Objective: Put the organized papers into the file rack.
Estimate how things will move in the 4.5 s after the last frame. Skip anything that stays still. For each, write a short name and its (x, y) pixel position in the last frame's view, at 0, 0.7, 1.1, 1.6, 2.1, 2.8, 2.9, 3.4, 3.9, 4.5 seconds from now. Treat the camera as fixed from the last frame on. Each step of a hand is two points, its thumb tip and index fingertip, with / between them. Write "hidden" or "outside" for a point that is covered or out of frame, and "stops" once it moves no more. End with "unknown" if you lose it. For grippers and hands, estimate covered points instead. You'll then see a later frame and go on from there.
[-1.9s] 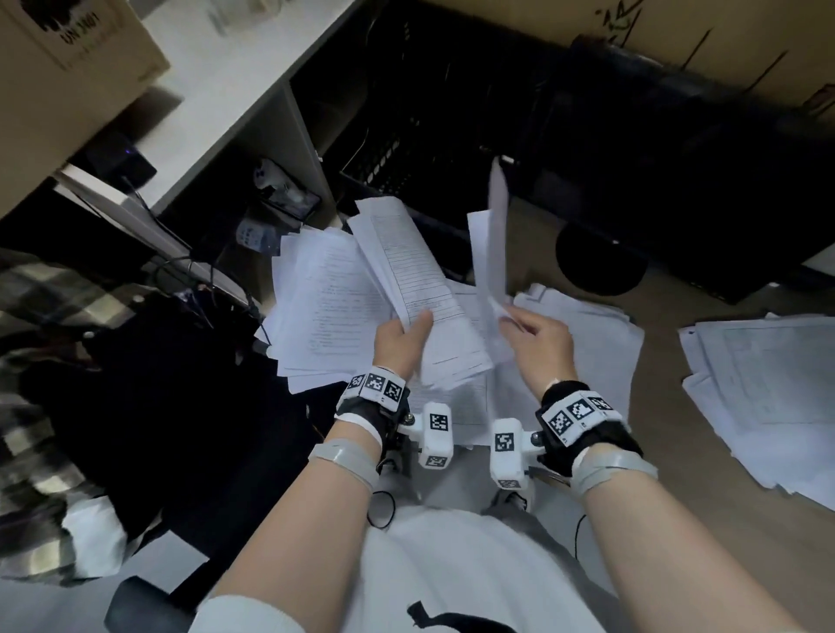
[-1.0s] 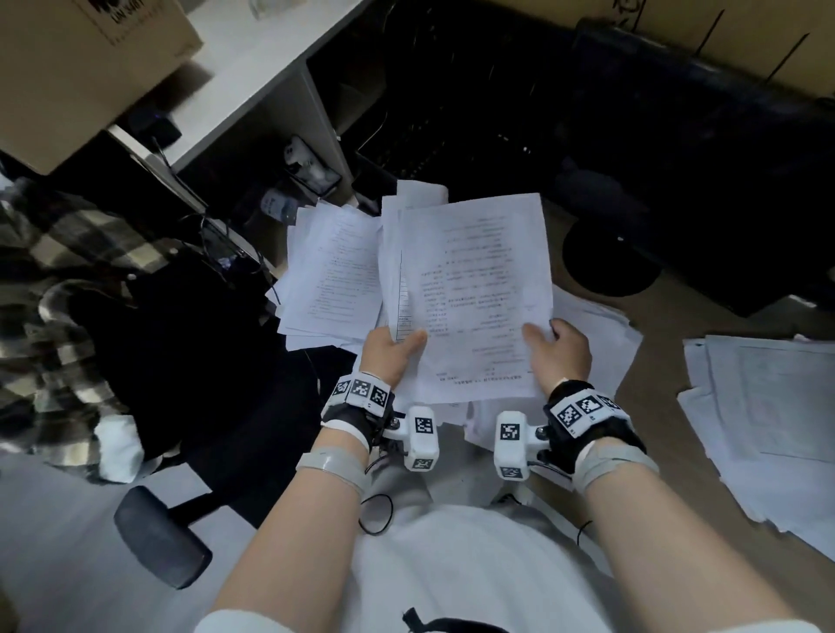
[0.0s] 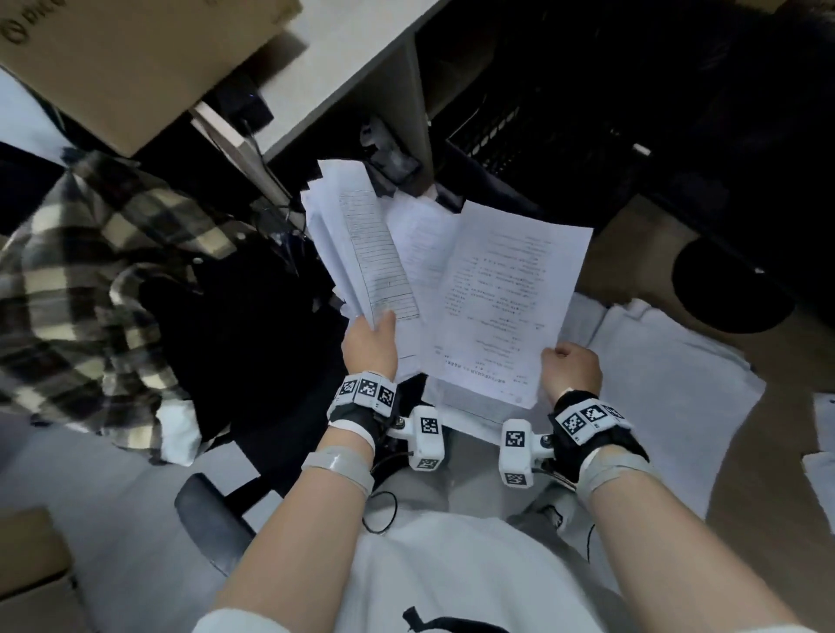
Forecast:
thin bundle of white papers: (363, 261) (345, 256) (454, 271) (516, 317) (437, 309) (455, 316) (487, 318) (568, 319) (608, 408) (672, 420)
sheet with short printed lines: (502, 300) (447, 283) (404, 276) stops
sheet with a printed table: (378, 261) (376, 260) (481, 279) (580, 306) (544, 352) (482, 350) stops
blank white sheet: hidden hidden hidden hidden hidden hidden hidden (632, 335) (674, 436) (733, 435)
left hand: (385, 309)/(383, 317) (361, 308)/(352, 310) (438, 309)/(446, 339) (515, 369)/(509, 388) (436, 348)/(433, 351) (455, 361)/(443, 361) (477, 348)/(466, 359) (552, 353)/(528, 372) (598, 435)/(593, 448) (646, 411)/(634, 455)
right hand: (553, 356)/(545, 368) (441, 316)/(463, 295) (490, 319)/(485, 320) (617, 377)/(617, 387) (542, 379)/(543, 386) (481, 380)/(497, 372) (489, 375)/(501, 372) (650, 366)/(619, 372) (688, 482)/(704, 503) (738, 460)/(738, 454)

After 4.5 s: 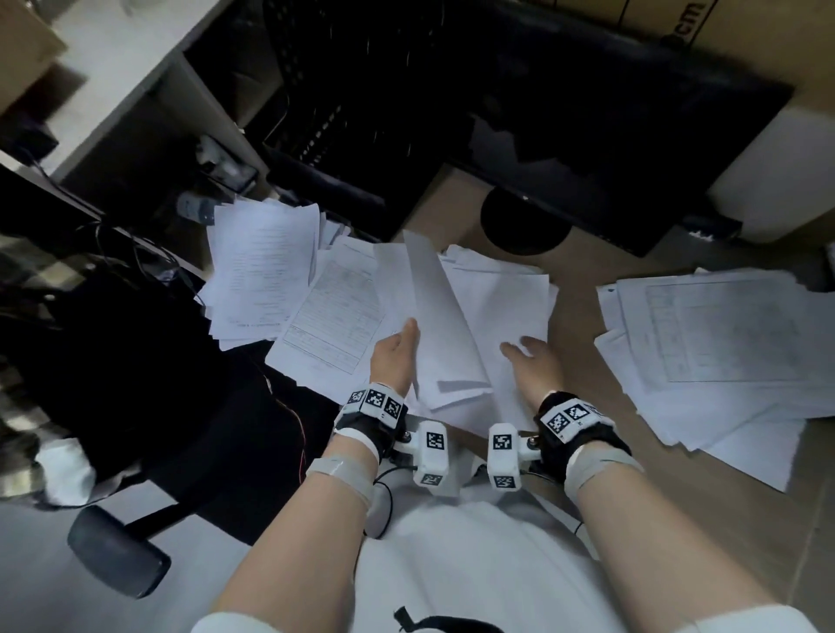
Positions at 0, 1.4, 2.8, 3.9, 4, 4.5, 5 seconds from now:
thin bundle of white papers: (431, 320) (461, 340) hidden hidden hidden hidden hidden
blank white sheet: (502, 326) (534, 328) hidden hidden hidden hidden hidden
stack of blank white papers: (502, 320) (481, 343) (506, 343) (472, 328) stops
left hand: (414, 319)/(403, 355) (441, 343)/(414, 336) (463, 324)/(426, 314) (655, 333)/(618, 317) (668, 329)/(635, 311) (686, 295)/(644, 266) (693, 314)/(650, 294)
right hand: (501, 343)/(517, 343) (535, 359)/(542, 362) (531, 357)/(563, 356) (713, 388)/(737, 394) (732, 391)/(761, 405) (771, 365)/(787, 405) (770, 365)/(764, 391)

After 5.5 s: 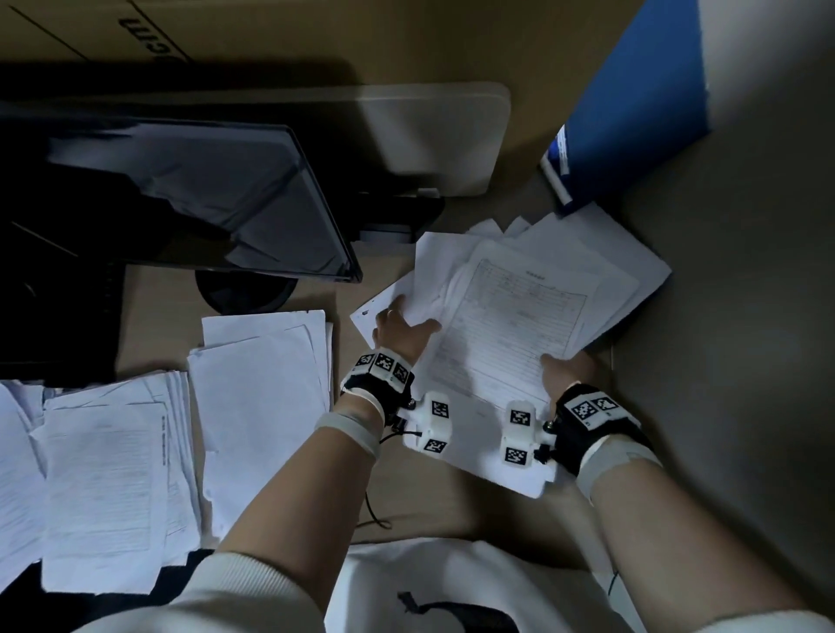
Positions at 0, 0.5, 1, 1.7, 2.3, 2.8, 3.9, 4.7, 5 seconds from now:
thick stack of printed forms: (511, 333) (488, 367) (480, 372) (501, 364) (503, 293) (493, 319) (489, 303) (498, 289) (489, 308)
left hand: (438, 323)/(398, 299) (437, 353)/(405, 341) (422, 345)/(391, 337) (446, 411)/(439, 396) (400, 399)/(379, 352) (421, 349)/(409, 337) (435, 258)/(397, 257) (440, 320)/(425, 313) (429, 336)/(417, 336)
right hand: (543, 358)/(572, 365) (503, 385)/(550, 369) (502, 383)/(526, 388) (532, 397)/(538, 389) (538, 392)/(556, 376) (535, 359)/(541, 356) (533, 343)/(542, 318) (517, 337)/(534, 317) (507, 337)/(523, 334)

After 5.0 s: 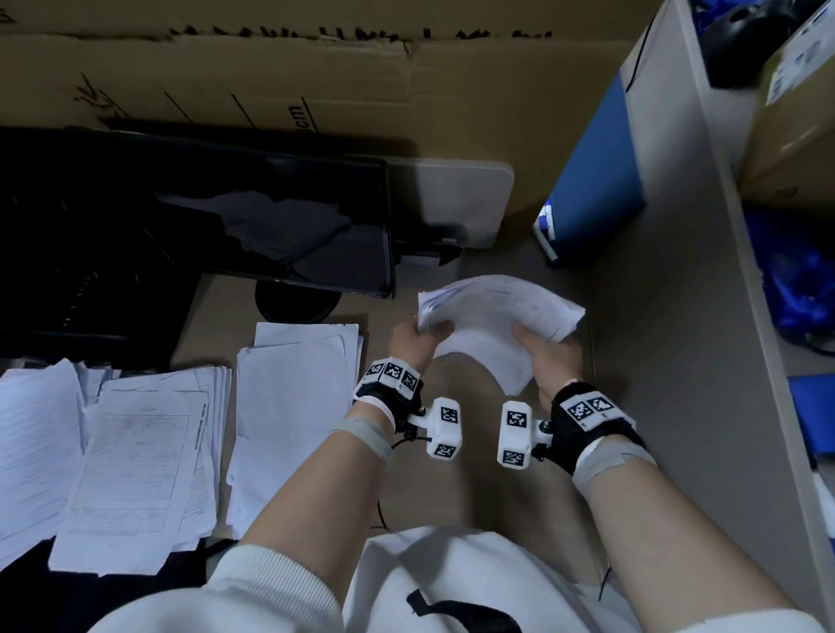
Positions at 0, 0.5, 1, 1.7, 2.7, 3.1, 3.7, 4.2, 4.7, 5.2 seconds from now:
thick stack of printed forms: (496, 324) (430, 319) (277, 382) (150, 458) (31, 432) outside outside (22, 387) outside outside
sheet with faint printed text: hidden hidden hidden hidden hidden hidden hidden (79, 329) outside outside
left hand: (452, 324)/(442, 329) (390, 336)/(390, 336) (296, 400)/(313, 386) (155, 489)/(175, 496) (98, 459)/(106, 475) outside (29, 428)/(24, 427) (69, 426)/(84, 432) outside outside
right hand: (511, 323)/(523, 330) (486, 342)/(482, 345) (318, 407)/(307, 380) (172, 513)/(196, 440) (132, 432)/(105, 444) outside outside/(38, 391) (143, 381)/(153, 384) outside outside

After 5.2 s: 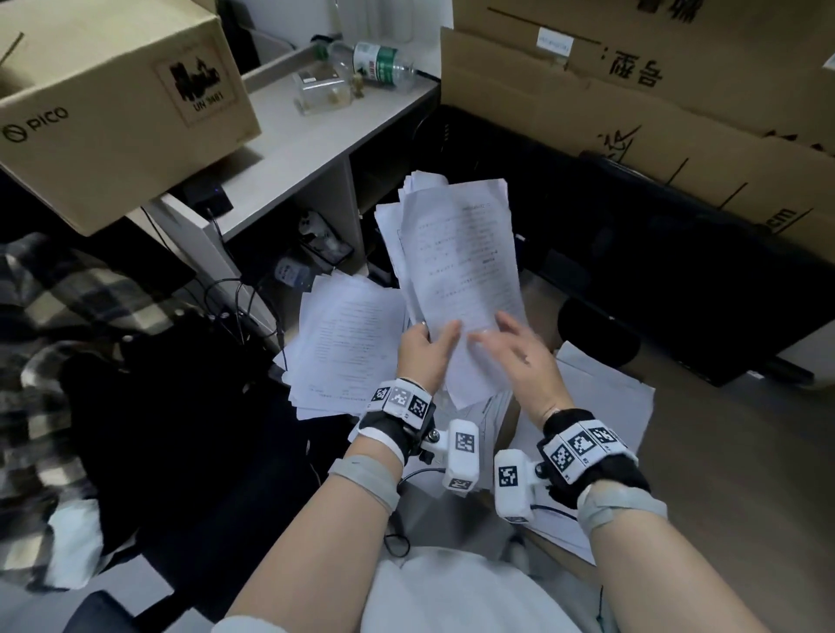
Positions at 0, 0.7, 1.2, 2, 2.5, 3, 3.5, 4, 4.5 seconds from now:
thick stack of printed forms: (402, 261) (409, 336) (341, 314) (301, 326) (360, 318) (399, 331) (388, 302) (384, 315) (431, 345)
sheet with faint printed text: (463, 281) (477, 358) (473, 353) (380, 331) (323, 354) stops
sheet with dense printed paragraphs: hidden hidden hidden hidden hidden hidden hidden (446, 330) (478, 358)
left hand: (461, 322)/(457, 330) (461, 388)/(448, 395) (357, 349)/(357, 374) (304, 353)/(282, 380) (369, 346)/(354, 374) (418, 363)/(417, 379) (402, 327)/(397, 356) (384, 348)/(381, 358) (427, 375)/(424, 392)
right hand: (483, 339)/(475, 332) (535, 379)/(537, 386) (510, 377)/(504, 385) (369, 357)/(387, 334) (377, 362)/(389, 316) (424, 368)/(422, 340) (417, 344)/(440, 354) (470, 347)/(474, 341) (512, 384)/(517, 402)

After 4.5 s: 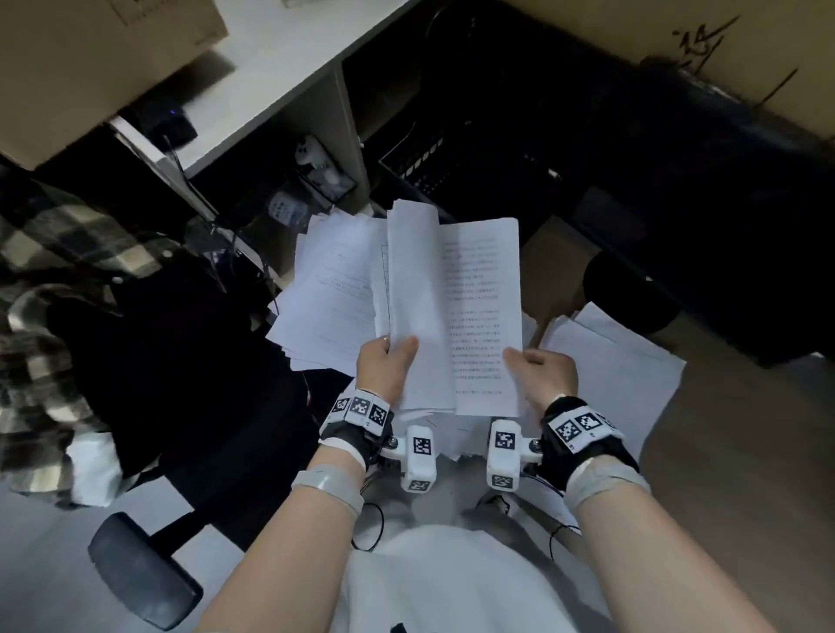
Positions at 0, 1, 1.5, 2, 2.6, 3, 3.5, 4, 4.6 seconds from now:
thick stack of printed forms: (417, 307) (431, 326) (259, 280) (327, 258) (394, 264) (418, 271) (386, 250) (347, 230) (308, 268)
sheet with dense printed paragraphs: (480, 316) (493, 351) (370, 297) (309, 301) stops
blank white sheet: hidden hidden hidden hidden (427, 260) (451, 268) (419, 250) (382, 231) (393, 279)
left hand: (413, 340)/(406, 361) (431, 361)/(420, 383) (270, 314)/(261, 334) (320, 287)/(328, 312) (397, 296)/(403, 316) (425, 302)/(437, 329) (398, 281)/(387, 325) (372, 278)/(373, 289) (321, 302)/(322, 302)
right hand: (509, 353)/(512, 375) (537, 392)/(536, 394) (385, 330)/(379, 328) (357, 304)/(366, 297) (451, 298)/(439, 301) (476, 309)/(465, 309) (448, 293)/(437, 291) (407, 257)/(394, 264) (427, 312)/(421, 328)

